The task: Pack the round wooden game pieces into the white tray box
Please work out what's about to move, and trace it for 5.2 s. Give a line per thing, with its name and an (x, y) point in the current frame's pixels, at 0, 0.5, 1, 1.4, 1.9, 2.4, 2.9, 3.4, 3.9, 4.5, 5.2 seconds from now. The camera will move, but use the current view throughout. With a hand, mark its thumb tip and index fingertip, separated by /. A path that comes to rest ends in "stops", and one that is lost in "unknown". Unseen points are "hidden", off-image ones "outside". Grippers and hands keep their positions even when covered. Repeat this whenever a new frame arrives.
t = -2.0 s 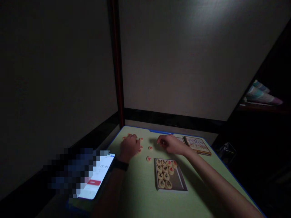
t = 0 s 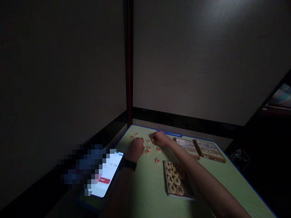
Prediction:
round wooden piece with red character: (148, 141) (148, 139) (173, 147) (179, 153) (179, 160) (181, 159) (182, 159) (188, 176) (188, 176) hidden hidden
round wooden piece with red character: hidden (141, 139) (170, 146) (174, 151) (177, 162) (180, 162) (181, 162) (188, 178) (188, 178) hidden hidden
left hand: (141, 146)/(143, 145) (143, 150)/(143, 148) (172, 144)/(174, 145) (175, 148)/(175, 152) (179, 152)/(175, 161) (181, 153)/(177, 161) (184, 158)/(179, 164) (172, 144)/(172, 148) (174, 147)/(174, 151) (174, 155)/(173, 162) (175, 158)/(175, 165)
right hand: (155, 140)/(152, 142) (151, 142)/(148, 141) (176, 149)/(170, 146) (180, 156)/(176, 151) (179, 161)/(176, 157) (180, 162)/(179, 156) (181, 161)/(180, 157) (192, 178)/(186, 176) (191, 176)/(186, 178) (191, 180)/(183, 173) unknown

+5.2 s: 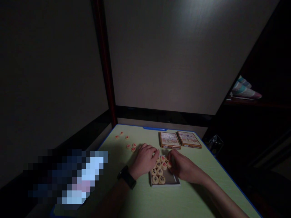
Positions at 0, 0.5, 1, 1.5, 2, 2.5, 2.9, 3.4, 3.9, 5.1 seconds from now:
round wooden piece with red character: (127, 137) (127, 137) (127, 137) (128, 137) (126, 135) (145, 137) (161, 143) (159, 149) (162, 150) (165, 167)
round wooden piece with red character: (128, 146) (128, 146) (128, 146) (133, 144) (137, 141) (143, 139) (155, 143) (159, 151) (161, 152) (165, 169)
left hand: (158, 151)/(159, 158) (130, 137)/(133, 138) (118, 140)/(121, 139) unknown

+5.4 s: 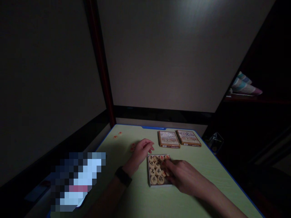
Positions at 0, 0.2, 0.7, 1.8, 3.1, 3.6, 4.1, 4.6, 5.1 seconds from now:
round wooden piece with red character: hidden hidden hidden (143, 145) (169, 156) (173, 166) (172, 168) (172, 170) (171, 173)
left hand: (153, 144)/(153, 145) (153, 144)/(153, 145) (153, 144)/(153, 146) (134, 142)/(133, 143) (150, 147)/(152, 145) (151, 148)/(152, 146) (152, 148)/(153, 147) stops
right hand: (171, 175)/(164, 170) (170, 175)/(165, 170) (169, 177)/(160, 171) (159, 150)/(155, 151) (170, 159)/(165, 158) (178, 171)/(169, 170) unknown

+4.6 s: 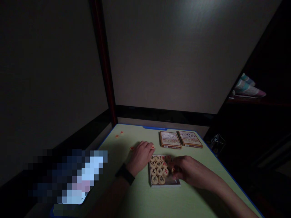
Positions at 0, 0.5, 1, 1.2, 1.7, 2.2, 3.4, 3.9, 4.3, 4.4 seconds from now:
round wooden piece with red character: (153, 147) (153, 147) (154, 146) (154, 148) (163, 156) (163, 158) (173, 172) stops
left hand: (153, 149)/(154, 148) (153, 149)/(154, 149) (154, 149)/(154, 148) (154, 150)/(155, 147) (168, 161)/(166, 158) (169, 165)/(165, 157) (160, 148)/(158, 145) (159, 149)/(158, 147) stops
right hand: (177, 176)/(174, 175) (179, 176)/(176, 178) (177, 172)/(171, 171) (176, 171)/(170, 171) (166, 163)/(160, 154) (165, 161)/(160, 157) (179, 173)/(173, 176) (175, 172)/(167, 172) (175, 172)/(168, 173) (176, 172)/(171, 175)

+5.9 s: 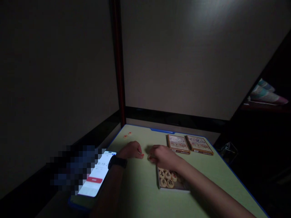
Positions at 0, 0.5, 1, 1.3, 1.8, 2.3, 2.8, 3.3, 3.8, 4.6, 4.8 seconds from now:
round wooden piece with red character: (126, 136) hidden hidden hidden (157, 143) (176, 170) (176, 166) (174, 161) (169, 155) (178, 171) (182, 181)
round wooden piece with red character: (130, 133) (130, 133) (130, 132) (144, 135) (188, 161) (190, 167) (189, 170) (185, 182) (183, 186) (184, 186) hidden
round wooden piece with red character: (149, 158) (142, 157) stops
left hand: (141, 158)/(140, 154) (132, 142)/(130, 136) (129, 142)/(131, 141) (130, 141)/(133, 142) (156, 146)/(159, 143) (173, 174)/(176, 169) (173, 170)/(176, 166) (172, 164)/(173, 160) (170, 159)/(170, 154) (177, 178)/(180, 160) (180, 188)/(184, 166)
right hand: (153, 159)/(152, 159) (139, 137)/(138, 139) (131, 136)/(131, 135) (144, 137)/(141, 134) (189, 163)/(186, 164) (193, 168)/(184, 164) (187, 172)/(185, 172) (185, 186)/(183, 187) (182, 183)/(179, 190) (183, 178)/(177, 173) (180, 185)/(171, 181)

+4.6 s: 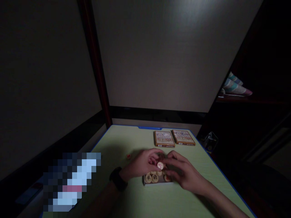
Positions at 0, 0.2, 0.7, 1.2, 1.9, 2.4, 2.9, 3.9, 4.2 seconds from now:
round wooden piece with red character: hidden hidden (153, 169) (162, 177) (168, 177) (168, 177) hidden hidden hidden
round wooden piece with red character: (160, 165) (162, 174) (169, 175) (167, 177) (175, 160) (166, 166) (162, 176) (161, 178) (161, 178)
left hand: (161, 172)/(164, 154) (163, 181)/(168, 159) (160, 177)/(161, 177) (164, 182)/(166, 184) (158, 164)/(160, 166) (152, 153)/(154, 155) (152, 153)/(155, 157) (128, 163)/(130, 156) (132, 154)/(132, 155)
right hand: (167, 171)/(160, 167) (163, 178)/(156, 175) (169, 187)/(166, 179) (170, 186)/(164, 179) (178, 163)/(172, 162) (167, 166)/(162, 167) (162, 182)/(158, 179) (164, 189)/(161, 185) (163, 175)/(161, 177)

